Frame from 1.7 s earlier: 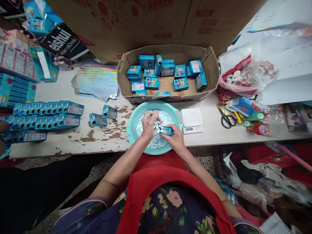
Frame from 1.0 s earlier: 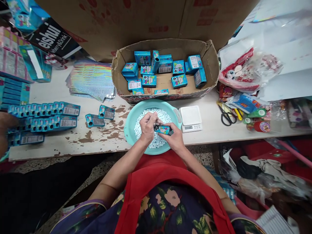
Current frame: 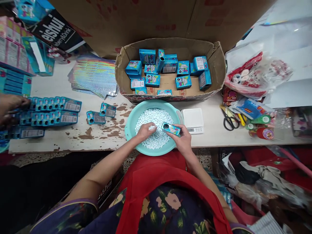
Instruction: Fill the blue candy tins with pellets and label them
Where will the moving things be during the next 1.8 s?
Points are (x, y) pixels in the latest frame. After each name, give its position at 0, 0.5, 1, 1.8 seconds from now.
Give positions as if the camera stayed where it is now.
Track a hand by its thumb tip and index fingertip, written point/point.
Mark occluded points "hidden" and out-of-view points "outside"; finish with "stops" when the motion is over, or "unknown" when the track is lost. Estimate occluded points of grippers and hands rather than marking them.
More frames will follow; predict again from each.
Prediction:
blue candy tin: (171, 129) (163, 133) (167, 132) (164, 132)
left hand: (156, 127)/(155, 128) (153, 116)/(151, 118) (159, 115)/(157, 116) (156, 113)/(156, 120)
right hand: (168, 132)/(173, 126) (159, 136)/(163, 130) (161, 135)/(165, 129) (160, 134)/(164, 128)

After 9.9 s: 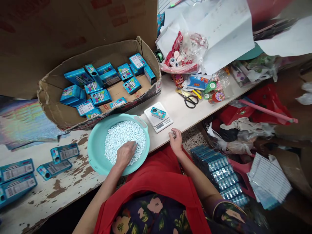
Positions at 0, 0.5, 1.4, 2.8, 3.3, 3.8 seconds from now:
blue candy tin: (158, 113) (158, 113) (64, 160) hidden hidden hidden
blue candy tin: (132, 85) (132, 85) (132, 85) (153, 151) (145, 151) (140, 151)
left hand: (136, 145)/(135, 143) (135, 139)/(134, 137) (74, 160)/(57, 163) (149, 169)/(133, 143) unknown
right hand: (170, 133)/(171, 130) (167, 121)/(170, 116) (129, 88)/(128, 78) (145, 168)/(152, 152) unknown

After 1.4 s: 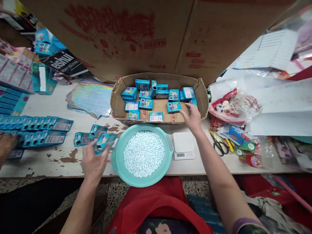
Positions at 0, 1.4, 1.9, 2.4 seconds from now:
blue candy tin: (174, 107) (184, 185) (171, 178) (161, 172)
left hand: (109, 146)/(99, 141) (157, 196)/(158, 160) unknown
right hand: (179, 113)/(182, 106) (173, 198)/(181, 185) unknown

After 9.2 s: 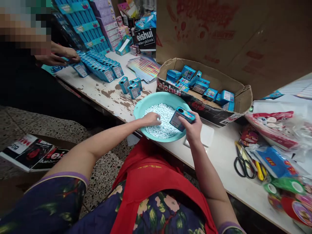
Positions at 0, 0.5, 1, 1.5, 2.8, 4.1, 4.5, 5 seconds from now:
blue candy tin: (182, 119) (170, 120) (168, 117) (171, 119) (172, 120) (170, 118) stops
left hand: (161, 123)/(159, 122) (164, 95)/(163, 100) (171, 94)/(167, 100) (172, 96)/(171, 100) (169, 97)/(165, 99) (175, 92)/(170, 101) (173, 95)/(169, 103) (171, 98)/(170, 106)
right hand: (180, 117)/(186, 113) (162, 122)/(167, 116) (162, 118)/(167, 113) (164, 118)/(169, 112) (165, 118)/(169, 114) (169, 116)/(173, 112) (171, 117)/(175, 112) (168, 115)/(172, 111)

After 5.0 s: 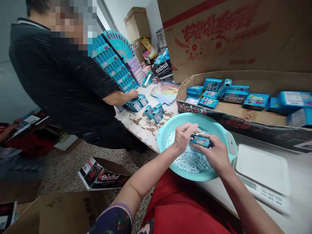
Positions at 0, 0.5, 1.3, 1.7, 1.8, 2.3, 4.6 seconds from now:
blue candy tin: (200, 141) (215, 143) (197, 143) (203, 144) (241, 152) (271, 162) (265, 159)
right hand: (195, 143)/(200, 136) (210, 146)/(217, 137) (190, 144)/(195, 137) (198, 147)/(204, 138) (234, 153)/(245, 143) (276, 166)/(292, 157) outside

